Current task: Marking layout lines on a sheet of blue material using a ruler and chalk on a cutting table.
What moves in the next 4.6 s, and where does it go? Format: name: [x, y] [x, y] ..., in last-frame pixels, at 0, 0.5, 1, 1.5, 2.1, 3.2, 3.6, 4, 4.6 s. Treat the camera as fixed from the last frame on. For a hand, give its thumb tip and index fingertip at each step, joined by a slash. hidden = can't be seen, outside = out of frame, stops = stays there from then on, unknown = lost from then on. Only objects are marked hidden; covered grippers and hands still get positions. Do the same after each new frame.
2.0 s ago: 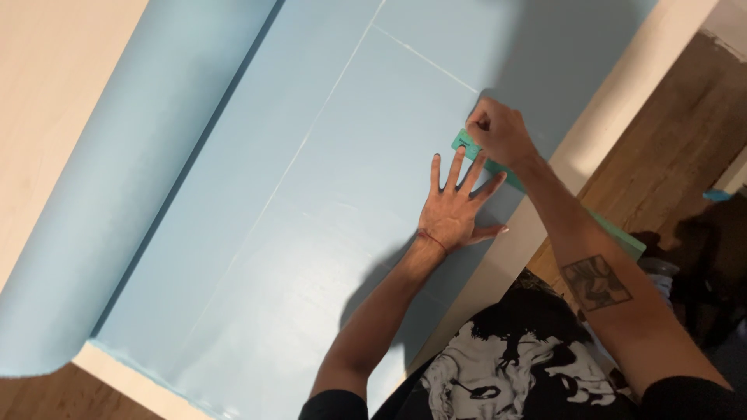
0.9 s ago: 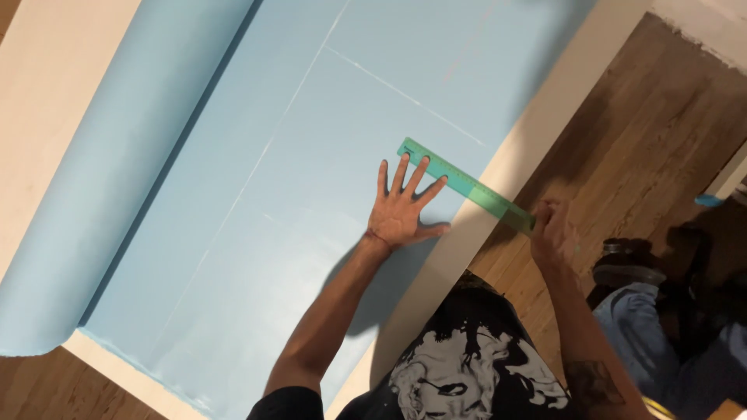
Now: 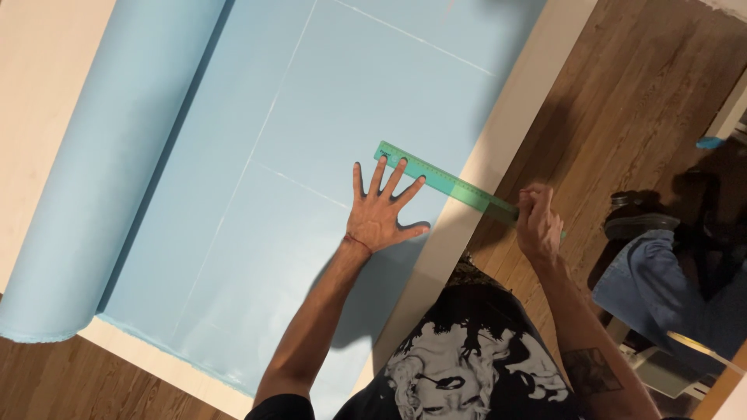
right hand: [522, 191]/[528, 194] [528, 183]/[533, 184] [527, 181]/[533, 181] [524, 157]/[525, 157] [393, 127]/[394, 122] [392, 125]/[393, 125] [391, 124]/[393, 123] [393, 124]/[396, 122] [492, 140]/[492, 134]

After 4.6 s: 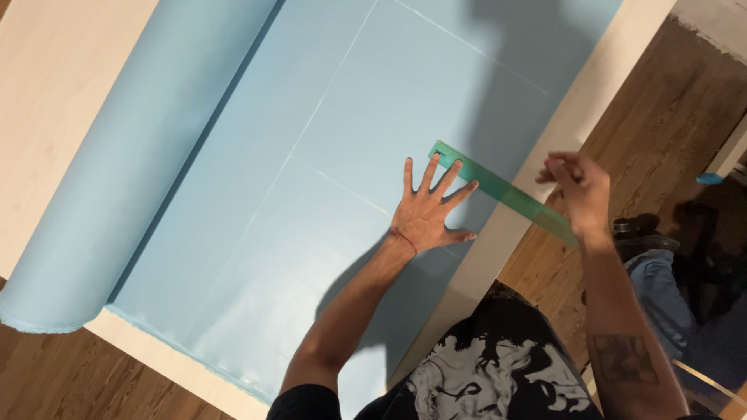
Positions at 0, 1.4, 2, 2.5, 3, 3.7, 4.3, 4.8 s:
green plastic ruler: [519, 202] [489, 254] [490, 260] [491, 264] [491, 263] [481, 260] [480, 265] [480, 267]
small pink chalk: hidden hidden hidden hidden [443, 195] [408, 189] [412, 194] [413, 194]
left hand: [474, 238]/[477, 183] [443, 283]/[448, 235] [441, 283]/[444, 238] [440, 288]/[443, 239] stops
right hand: [554, 160]/[551, 154] [532, 256]/[535, 250] [530, 258]/[533, 253] [535, 253]/[542, 249] [447, 199]/[439, 193] [412, 190]/[408, 182] [415, 195]/[410, 189] [412, 192]/[411, 189]

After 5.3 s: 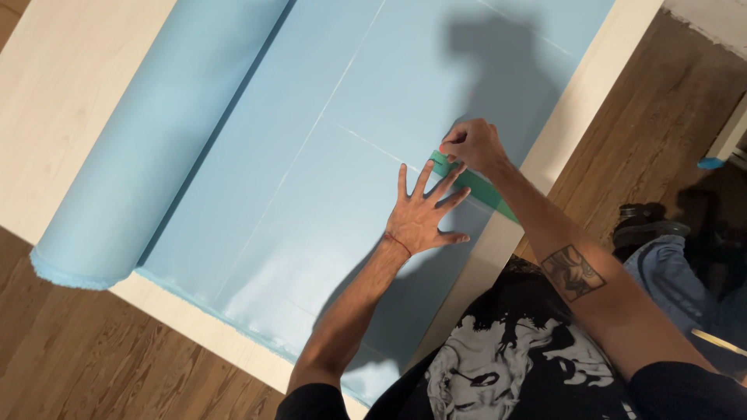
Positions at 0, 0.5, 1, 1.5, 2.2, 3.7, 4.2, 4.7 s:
green plastic ruler: [511, 211] [511, 210] [511, 210] [517, 210] [524, 191] [502, 85] stops
small pink chalk: [444, 149] [445, 146] [445, 142] [509, 115] hidden hidden hidden hidden
left hand: [471, 239]/[471, 187] [472, 239]/[472, 188] [472, 239]/[472, 188] [475, 237]/[472, 187] [482, 230]/[479, 185] [552, 119]/[505, 109] stops
right hand: [440, 147]/[440, 143] [440, 145]/[443, 142] [440, 144]/[443, 140] [514, 114]/[512, 111] [594, 181]/[599, 182] [580, 20]/[579, 21] stops

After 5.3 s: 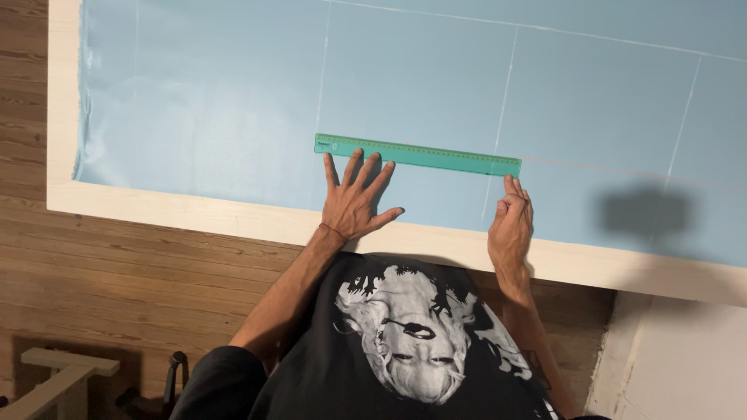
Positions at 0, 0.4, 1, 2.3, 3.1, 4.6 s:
right hand: [499, 201]/[501, 203] [499, 202]/[501, 204] [500, 201]/[501, 206] [318, 133]/[315, 129] [464, 150]/[460, 156] [328, 135]/[328, 135]

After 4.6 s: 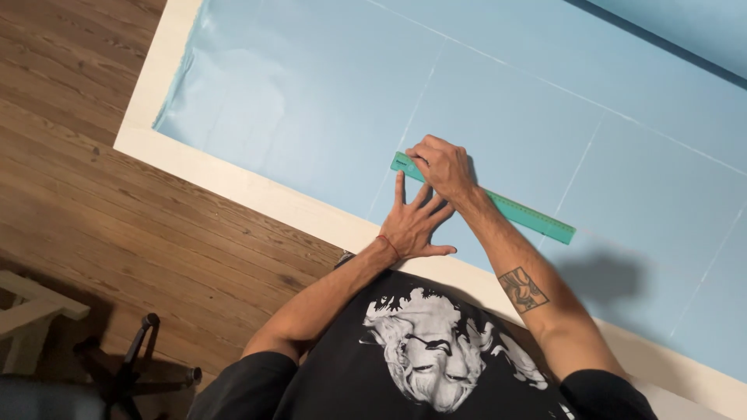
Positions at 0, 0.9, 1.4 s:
small pink chalk: [409, 153] [583, 240] [572, 253]
left hand: [459, 249]/[461, 200] [443, 222]/[441, 185] [416, 182]/[395, 153]
right hand: [410, 157]/[410, 157] [583, 243]/[584, 242] [570, 256]/[570, 247]

